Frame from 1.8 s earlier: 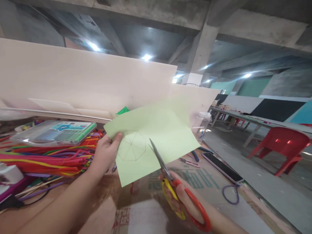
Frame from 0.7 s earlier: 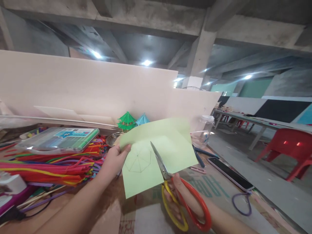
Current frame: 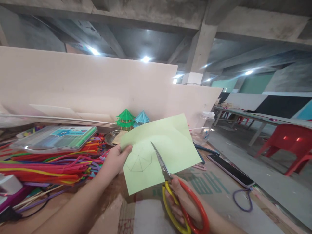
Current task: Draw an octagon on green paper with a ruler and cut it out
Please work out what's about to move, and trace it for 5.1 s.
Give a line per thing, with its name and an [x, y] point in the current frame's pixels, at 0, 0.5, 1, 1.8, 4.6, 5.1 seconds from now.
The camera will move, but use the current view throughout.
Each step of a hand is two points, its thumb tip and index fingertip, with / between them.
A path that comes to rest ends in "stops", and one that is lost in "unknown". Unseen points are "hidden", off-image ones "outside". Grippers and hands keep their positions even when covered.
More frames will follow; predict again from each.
scissors with red and yellow handles: [170, 182] [170, 175] [172, 174] [172, 171] [183, 166] [170, 171]
green paper with drawn octagon: [140, 161] hidden hidden [147, 174] [151, 171] [151, 171]
plain green paper sheet: [178, 143] hidden hidden [182, 157] [131, 138] [126, 136]
large printed cardboard mat: [207, 194] [207, 194] [207, 194] [207, 194] [207, 194] [153, 224]
right hand: [173, 175]/[169, 199] [177, 166]/[168, 196] [177, 165]/[169, 196] [174, 157]/[170, 189] [178, 168]/[173, 167] [110, 226]/[118, 223]

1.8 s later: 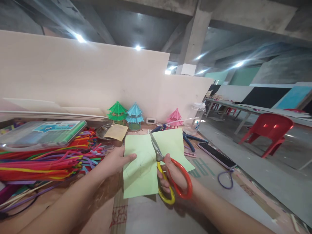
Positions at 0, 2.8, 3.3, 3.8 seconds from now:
scissors with red and yellow handles: [161, 160] [173, 156] [158, 160] [158, 160]
plain green paper sheet: [172, 147] [121, 132] [116, 129] [86, 153]
large printed cardboard mat: [200, 182] [200, 182] [140, 210] [136, 202]
left hand: [137, 153]/[136, 153] [101, 134]/[102, 135] [95, 132]/[96, 132] [74, 155]/[72, 158]
right hand: [164, 148]/[160, 177] [169, 157]/[165, 157] [101, 217]/[111, 213] [125, 161]/[144, 175]

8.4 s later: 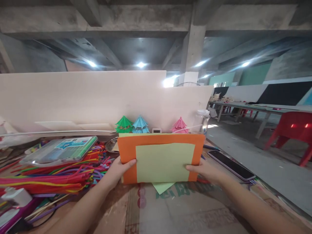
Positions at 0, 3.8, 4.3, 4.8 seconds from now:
green paper with drawn octagon: [162, 187] [162, 187] [162, 187] [154, 171]
plain green paper sheet: [164, 162] [152, 194] hidden hidden
orange paper stack: [161, 156] [141, 188] [131, 168] [128, 191]
large printed cardboard mat: [188, 201] [192, 221] [189, 198] [186, 213]
left hand: [134, 153]/[134, 152] [133, 186]/[135, 186] [131, 172]/[130, 169] [128, 154]/[126, 146]
right hand: [183, 165]/[179, 158] [132, 167]/[151, 172] [111, 210]/[124, 208] [161, 184]/[159, 184]

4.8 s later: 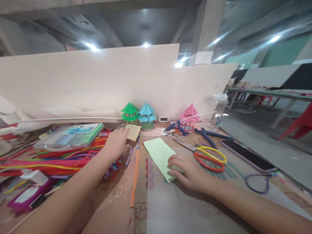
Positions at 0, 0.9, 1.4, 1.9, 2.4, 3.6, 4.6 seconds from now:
green paper with drawn octagon: [162, 158] [165, 160] [162, 157] [163, 157] [163, 156] [166, 156] [180, 179]
small brown paper card: [133, 132] [146, 132] [121, 127] [123, 131] hidden [121, 128] [121, 128]
left hand: [134, 140]/[132, 133] [137, 131]/[134, 126] [122, 126]/[119, 120] [124, 137]/[123, 132] [133, 134]/[132, 130] [154, 138]/[153, 132] [163, 149]/[160, 143]
right hand: [169, 171]/[167, 171] [169, 176]/[165, 168] [170, 174]/[165, 170] [171, 173]/[166, 170] [171, 171]/[167, 171] [171, 170]/[168, 171] [179, 154]/[176, 140]

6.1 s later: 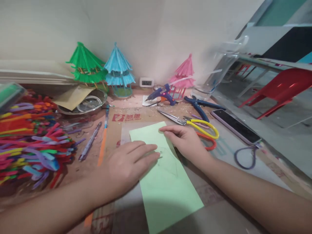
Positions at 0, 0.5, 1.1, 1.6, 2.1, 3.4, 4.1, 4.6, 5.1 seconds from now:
green paper with drawn octagon: [163, 170] [154, 160] [154, 164] [157, 168] stops
clear triangular ruler: [157, 155] [150, 155] [150, 161] [150, 162] [150, 168] [141, 153] [148, 155] [147, 155] [148, 158]
left hand: [147, 160]/[158, 157] [142, 157]/[148, 148] [143, 171]/[148, 168] [149, 173]/[149, 168] [143, 174]/[147, 161] [136, 133]/[142, 132] [144, 163]/[149, 161] [145, 165]/[147, 164] unknown
right hand: [166, 132]/[158, 132] [165, 128]/[157, 128] [155, 156]/[152, 156] [154, 166]/[157, 166] [161, 146]/[157, 145] [162, 142]/[157, 140] [163, 144]/[157, 145] [159, 146]/[155, 148] [119, 145]/[114, 146]

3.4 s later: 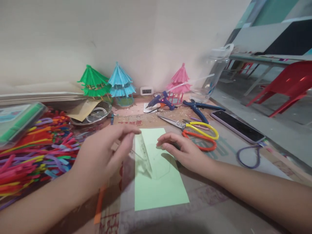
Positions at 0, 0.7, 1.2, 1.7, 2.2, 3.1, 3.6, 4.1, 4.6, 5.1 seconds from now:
clear triangular ruler: [141, 155] [150, 157] [149, 158] [150, 161] [151, 163] [149, 161] [153, 164] stops
blue pen: [112, 119] [112, 119] [112, 119] [112, 119] [112, 119] [112, 119] [112, 119] [112, 125] [113, 132] [110, 132]
left hand: [136, 137]/[143, 136] [146, 164]/[151, 163] [147, 167]/[150, 167] unknown
right hand: [161, 144]/[158, 144] [163, 147]/[158, 148] [160, 149]/[156, 151] [123, 149]/[119, 151] [107, 133]/[107, 135] [111, 139]/[107, 134] [109, 141]/[107, 136] unknown

